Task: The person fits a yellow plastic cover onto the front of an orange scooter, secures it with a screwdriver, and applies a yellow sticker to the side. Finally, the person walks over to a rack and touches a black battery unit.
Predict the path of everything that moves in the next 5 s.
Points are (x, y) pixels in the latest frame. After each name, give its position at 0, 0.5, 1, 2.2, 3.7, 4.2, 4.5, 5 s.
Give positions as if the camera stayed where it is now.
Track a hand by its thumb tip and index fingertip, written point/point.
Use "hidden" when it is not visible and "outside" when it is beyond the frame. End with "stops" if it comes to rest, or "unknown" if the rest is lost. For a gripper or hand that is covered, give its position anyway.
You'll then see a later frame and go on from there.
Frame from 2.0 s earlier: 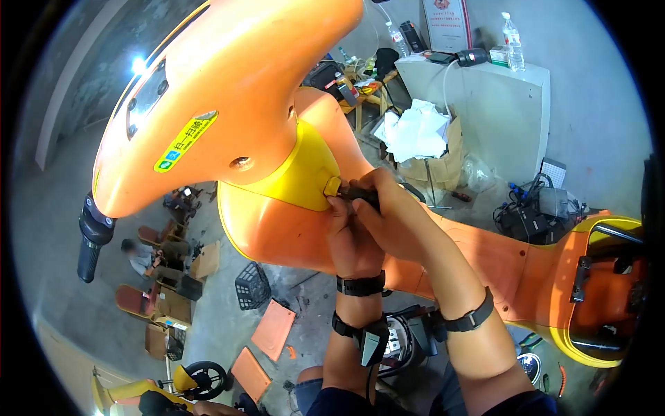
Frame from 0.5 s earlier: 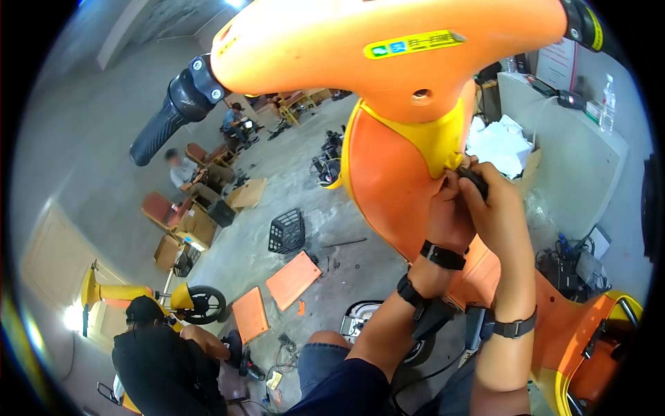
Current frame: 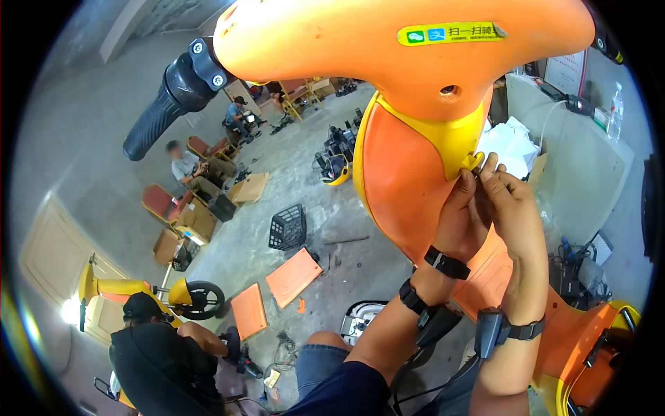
right hand: (486, 171)/(483, 191) (484, 178)/(490, 177) (484, 185)/(490, 184) (488, 186)/(496, 174) (491, 177)/(490, 172) (493, 180)/(496, 167) (489, 177)/(483, 174) (489, 180)/(490, 174)

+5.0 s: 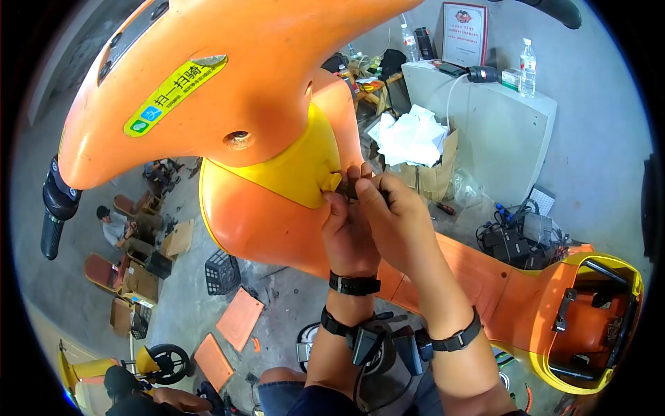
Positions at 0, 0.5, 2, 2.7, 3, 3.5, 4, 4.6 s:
left hand: (322, 195)/(344, 170) (323, 193)/(345, 172) (324, 190)/(350, 166) (226, 179)/(205, 152) (231, 180)/(209, 154) (225, 189)/(209, 160) stops
right hand: (361, 194)/(365, 185) (359, 188)/(361, 186) (357, 195)/(363, 186) (346, 195)/(359, 192) (351, 178)/(352, 199) (352, 196)/(358, 181) (349, 188)/(360, 202) (345, 201)/(359, 191)

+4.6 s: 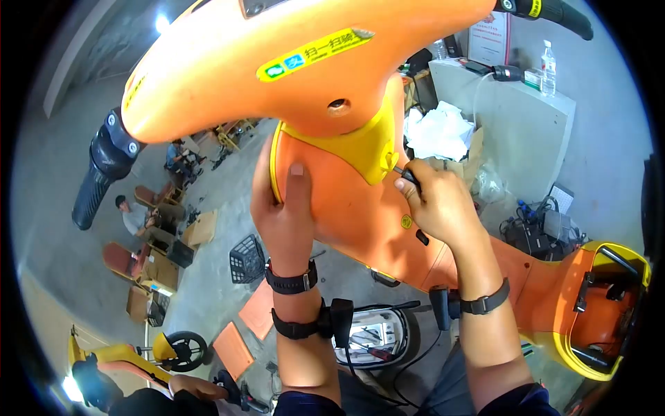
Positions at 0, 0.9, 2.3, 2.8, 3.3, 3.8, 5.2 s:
black-handled screwdriver: (409, 177) (411, 173) (412, 167) (412, 170) (419, 166) (409, 171) (413, 170)
right hand: (400, 180)/(410, 172) (403, 175)/(410, 164) (419, 169)/(423, 167) (418, 183)/(414, 188) (417, 179)/(418, 171) (412, 173)/(420, 164) (423, 176)/(420, 178)

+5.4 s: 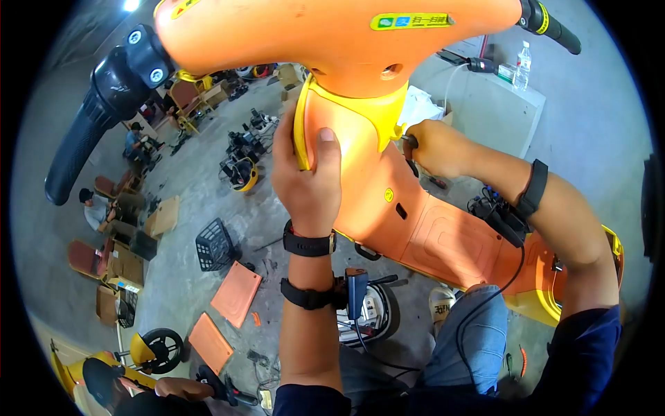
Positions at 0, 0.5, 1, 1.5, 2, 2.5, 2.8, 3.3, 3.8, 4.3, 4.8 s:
right hand: (420, 151)/(414, 154) (408, 158)/(407, 148) (411, 142)/(416, 132) (405, 142)/(421, 140) (414, 139)/(416, 132) (420, 140)/(419, 132) (413, 138)/(417, 128) (420, 130)/(419, 123) (416, 143)/(408, 140) (407, 156)/(402, 157) (410, 146)/(414, 132)

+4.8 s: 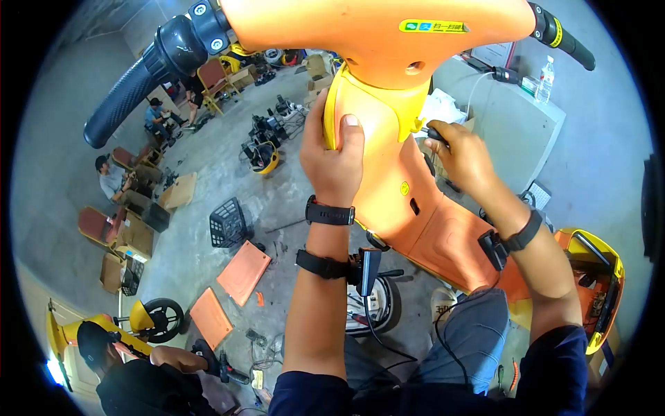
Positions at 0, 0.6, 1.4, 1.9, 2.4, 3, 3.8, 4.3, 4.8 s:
right hand: (430, 141)/(434, 129) (441, 138)/(439, 129) (439, 140)/(437, 137) (443, 142)/(440, 137) (442, 142)/(437, 137) (437, 142)/(437, 140) (438, 142)/(437, 140) (439, 136)/(439, 136) (434, 140)/(437, 142)

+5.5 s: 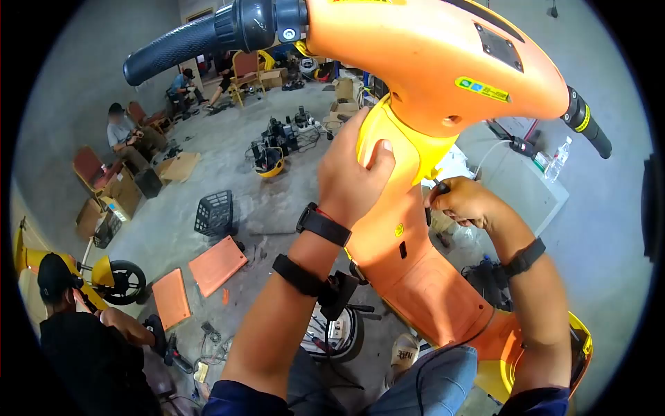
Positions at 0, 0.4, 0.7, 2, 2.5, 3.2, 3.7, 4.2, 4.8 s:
black-handled screwdriver: (442, 187) (449, 189) (448, 188) (442, 184) (437, 181) (435, 180) (433, 179) (428, 182) (442, 189)
right hand: (434, 203)/(431, 203) (440, 187)/(445, 180) (440, 182)/(443, 181) (437, 185)/(445, 181) (436, 185)/(441, 182) (446, 180)/(453, 169) (440, 181)/(443, 178) (427, 184)/(429, 183) (431, 186)/(434, 181)

